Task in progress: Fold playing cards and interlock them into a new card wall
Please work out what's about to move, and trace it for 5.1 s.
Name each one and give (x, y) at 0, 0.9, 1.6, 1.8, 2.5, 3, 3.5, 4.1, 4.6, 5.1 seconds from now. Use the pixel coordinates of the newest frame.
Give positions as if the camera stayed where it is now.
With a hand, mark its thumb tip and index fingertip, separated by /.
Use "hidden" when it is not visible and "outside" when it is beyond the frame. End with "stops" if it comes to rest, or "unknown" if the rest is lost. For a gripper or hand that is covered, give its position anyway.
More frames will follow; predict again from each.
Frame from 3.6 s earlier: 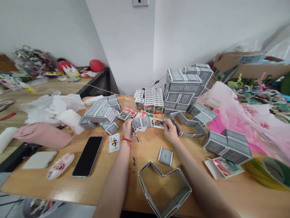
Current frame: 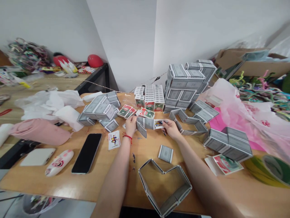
strip of interlocked grey-backed cards: (144, 124) (147, 124) (147, 124) (147, 124) (150, 126) stops
left hand: (136, 118)/(139, 120) (138, 118)/(139, 122) (140, 119)/(142, 122) (140, 119)/(141, 124) (142, 119)/(140, 125) (145, 121)/(145, 124) stops
right hand: (161, 122)/(162, 126) (159, 122)/(161, 127) (157, 125)/(160, 125) (156, 125)/(159, 124) (157, 124)/(161, 124) (158, 123)/(160, 123) (158, 124)/(158, 122) (159, 125)/(161, 126) (158, 126)/(161, 126) (158, 124)/(160, 124)

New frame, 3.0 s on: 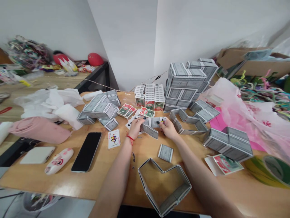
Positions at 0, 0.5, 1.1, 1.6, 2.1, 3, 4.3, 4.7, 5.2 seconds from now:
strip of interlocked grey-backed cards: (150, 125) (150, 125) (151, 126) (151, 126) (151, 125) (155, 141) (158, 135) (158, 144) (152, 145)
face playing card: (162, 122) (162, 122) (161, 121) (161, 122) (162, 121) (155, 119) hidden hidden hidden

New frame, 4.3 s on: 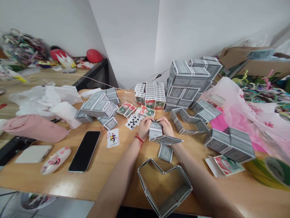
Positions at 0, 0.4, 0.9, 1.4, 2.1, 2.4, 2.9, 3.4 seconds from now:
strip of interlocked grey-backed cards: (159, 134) (158, 144) (152, 145) (151, 143) (150, 145) (148, 142) stops

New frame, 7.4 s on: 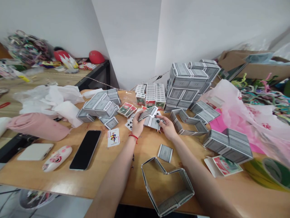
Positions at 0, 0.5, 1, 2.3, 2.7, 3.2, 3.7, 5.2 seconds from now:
strip of interlocked grey-backed cards: (149, 117) (151, 118) (150, 116) (144, 115) (143, 115) (143, 115) (143, 117) (143, 119)
clubs playing card: (158, 118) (161, 118) (164, 116) (162, 121) (161, 121) (161, 122) (158, 125) (156, 131)
left hand: (146, 117)/(145, 112) (152, 123)/(146, 114) (151, 123)/(143, 112) (142, 120)/(137, 109) (142, 120)/(136, 109) (142, 120)/(137, 109) (142, 119)/(138, 110) (139, 117)/(139, 111)
right hand: (158, 121)/(156, 118) (160, 120)/(158, 117) (164, 118)/(168, 110) (162, 123)/(160, 119) (162, 123)/(161, 120) (161, 123)/(160, 121) (157, 126)/(158, 126) (156, 132)/(156, 134)

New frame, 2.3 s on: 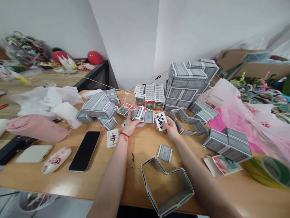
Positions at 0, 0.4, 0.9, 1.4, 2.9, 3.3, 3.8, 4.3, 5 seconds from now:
strip of interlocked grey-backed cards: (143, 115) (142, 115) (143, 115) (143, 117) (142, 119) (143, 119) (143, 121) (143, 121) (147, 123)
clubs playing card: (161, 121) (161, 122) (160, 122) (157, 125) (156, 131) stops
left hand: (141, 120)/(136, 110) (141, 120)/(135, 110) (141, 121)/(136, 110) (141, 120)/(137, 110) (139, 118)/(138, 111) (139, 119)/(140, 111) (140, 119)/(141, 113) (141, 120)/(141, 112) (142, 120)/(144, 114)
right hand: (161, 123)/(160, 119) (161, 123)/(160, 120) (160, 123)/(159, 121) (156, 126)/(157, 126) (156, 132)/(155, 134) (156, 134)/(155, 135) (156, 133)/(155, 134) (156, 131)/(155, 133) (155, 130)/(156, 132)

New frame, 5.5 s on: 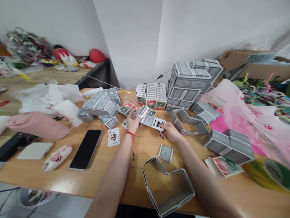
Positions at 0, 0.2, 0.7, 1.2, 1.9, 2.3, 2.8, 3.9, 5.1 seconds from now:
strip of interlocked grey-backed cards: (145, 116) (145, 116) (146, 117) (148, 118) (149, 119) (150, 119) (150, 119) (139, 119) (141, 118)
left hand: (139, 115)/(138, 109) (139, 117)/(138, 110) (139, 121)/(141, 112) (140, 123)/(142, 112) (141, 123)/(143, 113) (142, 124)/(144, 113) (145, 122)/(145, 113) (134, 115)/(137, 115) (137, 114)/(139, 116)
right hand: (159, 125)/(160, 128) (158, 124)/(161, 127) (159, 124)/(163, 127) (158, 122)/(162, 127) (158, 122)/(160, 126) (159, 123)/(161, 126) (157, 121)/(160, 125) (154, 129)/(155, 131) (154, 128)/(155, 131)

